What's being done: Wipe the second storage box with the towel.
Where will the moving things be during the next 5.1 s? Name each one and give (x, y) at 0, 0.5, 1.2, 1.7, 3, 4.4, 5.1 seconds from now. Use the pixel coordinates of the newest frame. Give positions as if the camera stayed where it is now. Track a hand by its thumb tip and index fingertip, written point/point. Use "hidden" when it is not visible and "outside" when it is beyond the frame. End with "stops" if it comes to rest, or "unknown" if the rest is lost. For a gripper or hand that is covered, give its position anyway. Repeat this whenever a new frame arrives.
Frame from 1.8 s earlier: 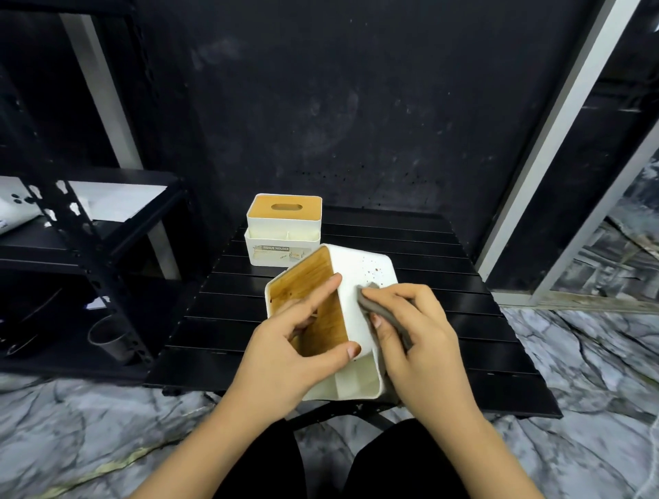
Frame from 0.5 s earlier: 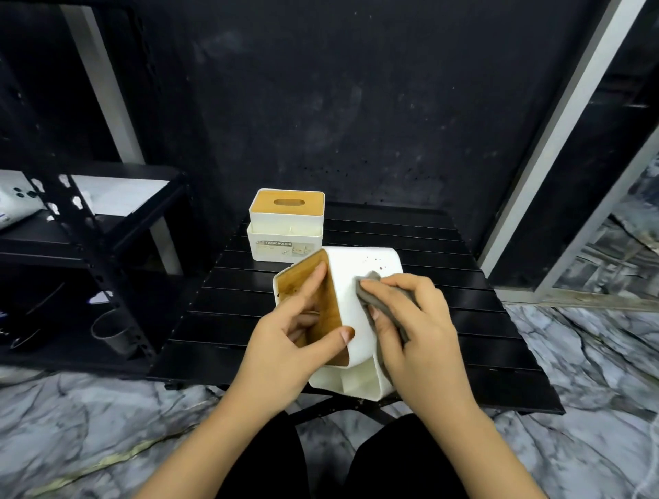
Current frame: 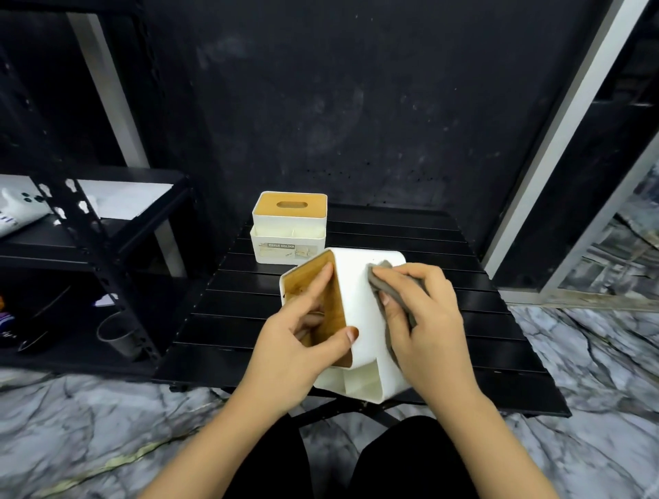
white storage box with wooden lid: (346, 317) (342, 314) (341, 325) (346, 329) (350, 333) (339, 317) (341, 313)
grey towel: (389, 293) (388, 325) (372, 305) (370, 296) (377, 286) (389, 332) (388, 338)
left hand: (357, 335)/(337, 264) (355, 328)/(318, 252) (346, 315)/(319, 250) (354, 319)/(329, 253) (351, 341)/(333, 270) (364, 337)/(345, 283) (362, 347)/(329, 272)
right hand: (388, 292)/(375, 265) (388, 332)/(375, 302) (361, 313)/(348, 283) (359, 304)/(344, 274) (370, 292)/(357, 264) (377, 323)/(359, 302) (380, 329)/(360, 307)

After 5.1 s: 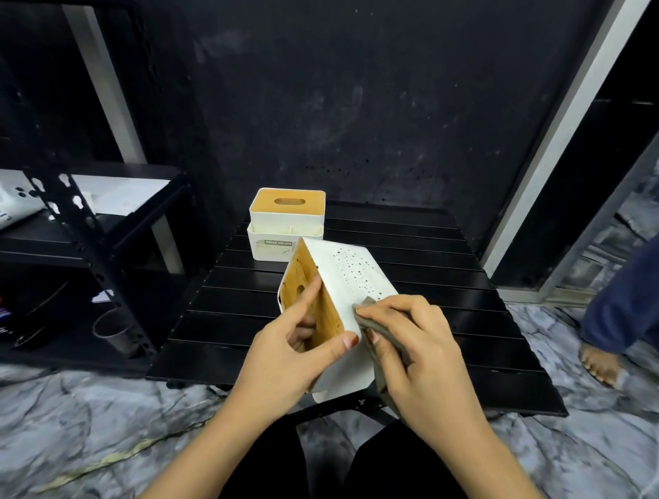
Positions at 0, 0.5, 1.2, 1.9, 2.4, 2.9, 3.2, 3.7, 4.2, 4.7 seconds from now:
white storage box with wooden lid: (336, 312) (344, 312) (341, 301) (346, 299) (351, 295) (348, 296) (350, 296) (353, 297) (346, 300) (352, 309)
grey towel: (383, 337) (394, 346) (401, 345) (372, 345) (405, 333) (381, 313) (364, 310) (366, 289) (393, 313) (369, 297)
left hand: (356, 346)/(324, 270) (368, 352)/(337, 283) (355, 372)/(338, 294) (356, 367)/(341, 289) (361, 366)/(341, 276) (360, 371)/(340, 279) (368, 374)/(347, 283) (369, 373)/(350, 283) (352, 324)/(335, 270) (364, 343)/(346, 282)
right hand: (374, 328)/(355, 305) (384, 328)/(364, 307) (394, 325)/(378, 301) (369, 335)/(348, 308) (399, 319)/(386, 292) (374, 310)/(359, 285) (365, 311)/(344, 283) (372, 288)/(352, 263) (396, 306)/(379, 280) (370, 303)/(353, 275)

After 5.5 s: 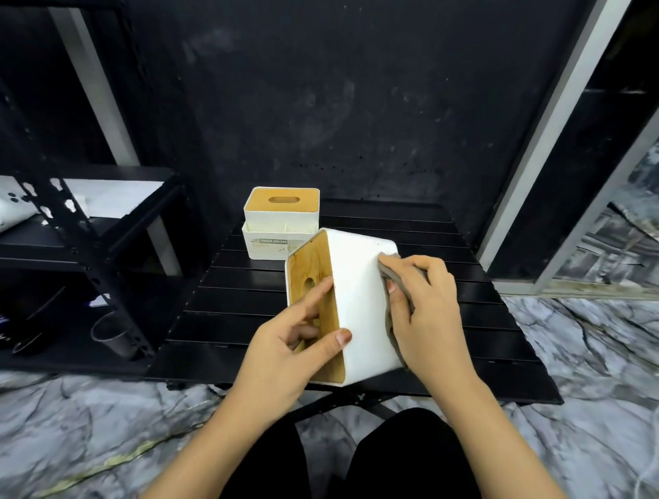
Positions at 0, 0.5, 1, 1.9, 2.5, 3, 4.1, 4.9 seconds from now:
white storage box with wooden lid: (345, 307) (342, 307) (339, 316) (341, 316) (340, 318) (341, 333) (350, 340) (338, 311)
grey towel: (393, 286) (397, 311) (357, 282) (390, 280) (362, 287) (360, 270) (394, 311) (370, 337)
left hand: (361, 341)/(336, 274) (339, 307)/(322, 251) (341, 318)/(325, 263) (329, 315)/(319, 263) (336, 324)/(317, 260) (347, 358)/(321, 254) (343, 301)/(342, 259) (356, 327)/(338, 279)
right hand: (394, 280)/(380, 256) (395, 309)/(387, 275) (356, 276)/(344, 250) (392, 279)/(383, 249) (349, 301)/(338, 269) (351, 280)/(337, 251) (397, 306)/(375, 279) (366, 332)/(345, 304)

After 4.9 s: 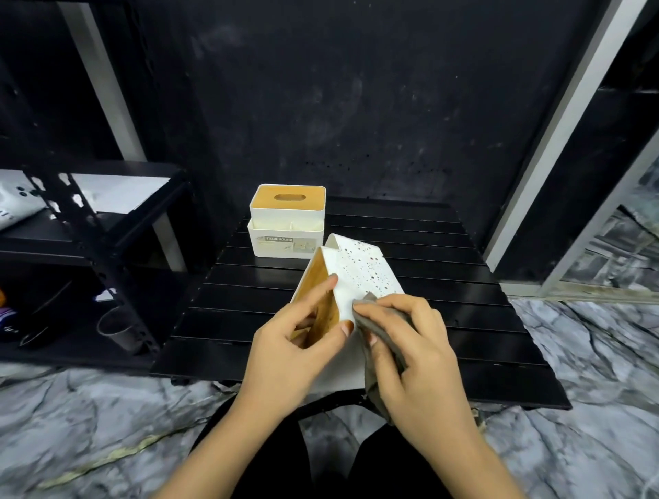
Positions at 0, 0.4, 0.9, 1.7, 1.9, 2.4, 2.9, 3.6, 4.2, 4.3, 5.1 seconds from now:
white storage box with wooden lid: (345, 311) (339, 291) (338, 293) (340, 291) (341, 292) (340, 291) (332, 294) (336, 300) stops
grey towel: (377, 337) (371, 329) (378, 332) (366, 312) (390, 313) (364, 312) (388, 307) (361, 311) (366, 300) (379, 300) (354, 291)
left hand: (362, 328)/(345, 278) (355, 334)/(344, 272) (352, 343)/(344, 276) (350, 339)/(348, 276) (357, 344)/(345, 272) (360, 341)/(344, 276) (350, 336)/(330, 260) (342, 361)/(337, 279) (340, 346)/(338, 270) (340, 345)/(337, 271) (341, 360)/(336, 274)
right hand: (373, 333)/(352, 304) (367, 314)/(341, 291) (374, 306)/(350, 283) (361, 295)/(342, 274) (384, 295)/(366, 274) (359, 302)/(334, 280) (380, 291)/(361, 271) (358, 311)/(340, 282) (362, 296)/(346, 271) (376, 295)/(361, 270) (353, 296)/(338, 268)

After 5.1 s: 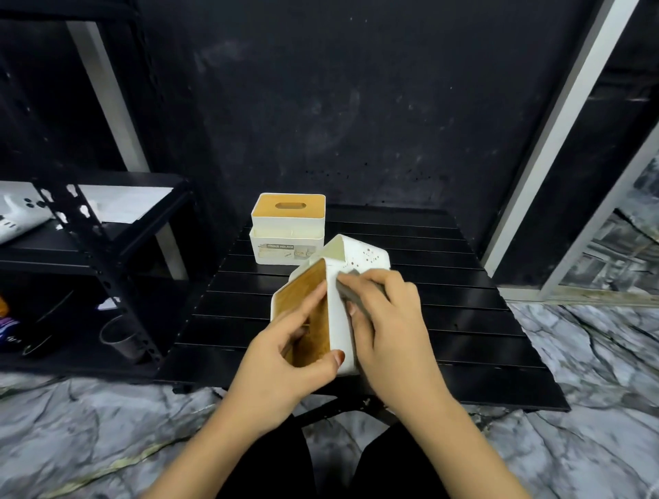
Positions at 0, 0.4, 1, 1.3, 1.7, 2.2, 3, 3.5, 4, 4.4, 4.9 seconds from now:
white storage box with wooden lid: (334, 305) (334, 311) (336, 317) (337, 315) (334, 315) (341, 316) (340, 314) (347, 319) stops
grey towel: (354, 296) (357, 304) (359, 297) (363, 294) (354, 319) (387, 298) (372, 315) (360, 270) (392, 282) (377, 307) (355, 269)
left hand: (343, 363)/(337, 280) (337, 334)/(318, 258) (342, 348)/(327, 263) (342, 345)/(325, 258) (332, 306)/(325, 258) (333, 320)/(321, 264) (331, 316)/(319, 260) (344, 330)/(336, 271) (342, 325)/(331, 269) (339, 320)/(322, 266) (339, 332)/(330, 273)
right hand: (354, 301)/(339, 274) (358, 311)/(342, 283) (361, 302)/(344, 277) (365, 301)/(343, 273) (353, 321)/(333, 292) (393, 297)/(378, 270) (371, 326)/(360, 296) (364, 277)/(351, 249) (395, 270)/(384, 244) (377, 319)/(367, 290) (360, 277)/(345, 250)

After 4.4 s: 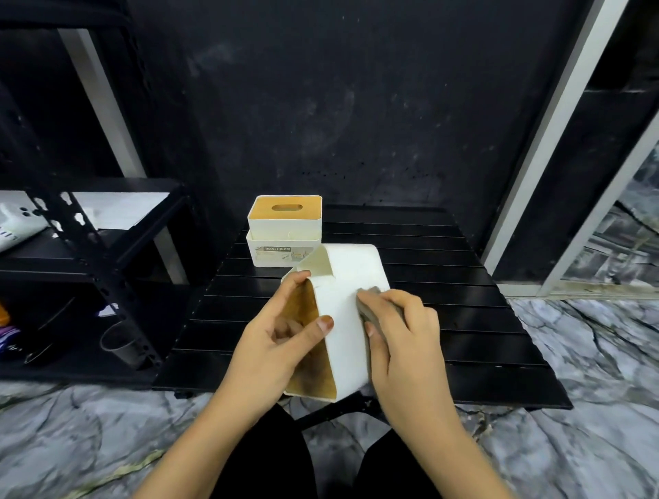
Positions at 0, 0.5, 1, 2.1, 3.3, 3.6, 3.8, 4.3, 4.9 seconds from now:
white storage box with wooden lid: (338, 319) (338, 323) (341, 324) (313, 294) (341, 303) (345, 306) (345, 304) (347, 305) (351, 308)
grey towel: (373, 309) (350, 271) (394, 286) (356, 311) (348, 349) (411, 333) (359, 344) (365, 333) (397, 323)
left hand: (333, 324)/(316, 268) (333, 335)/(323, 275) (333, 355)/(326, 296) (282, 311)/(273, 285) (336, 356)/(317, 282) (341, 362)/(321, 287) (346, 361)/(326, 286) (356, 362)/(342, 284) (361, 368)/(345, 288)
right hand: (372, 321)/(362, 291) (354, 279)/(340, 252) (391, 263)/(374, 239) (350, 294)/(330, 277) (354, 341)/(330, 322) (415, 310)/(391, 291) (362, 333)/(337, 317) (364, 320)/(337, 310) (393, 296)/(370, 280)

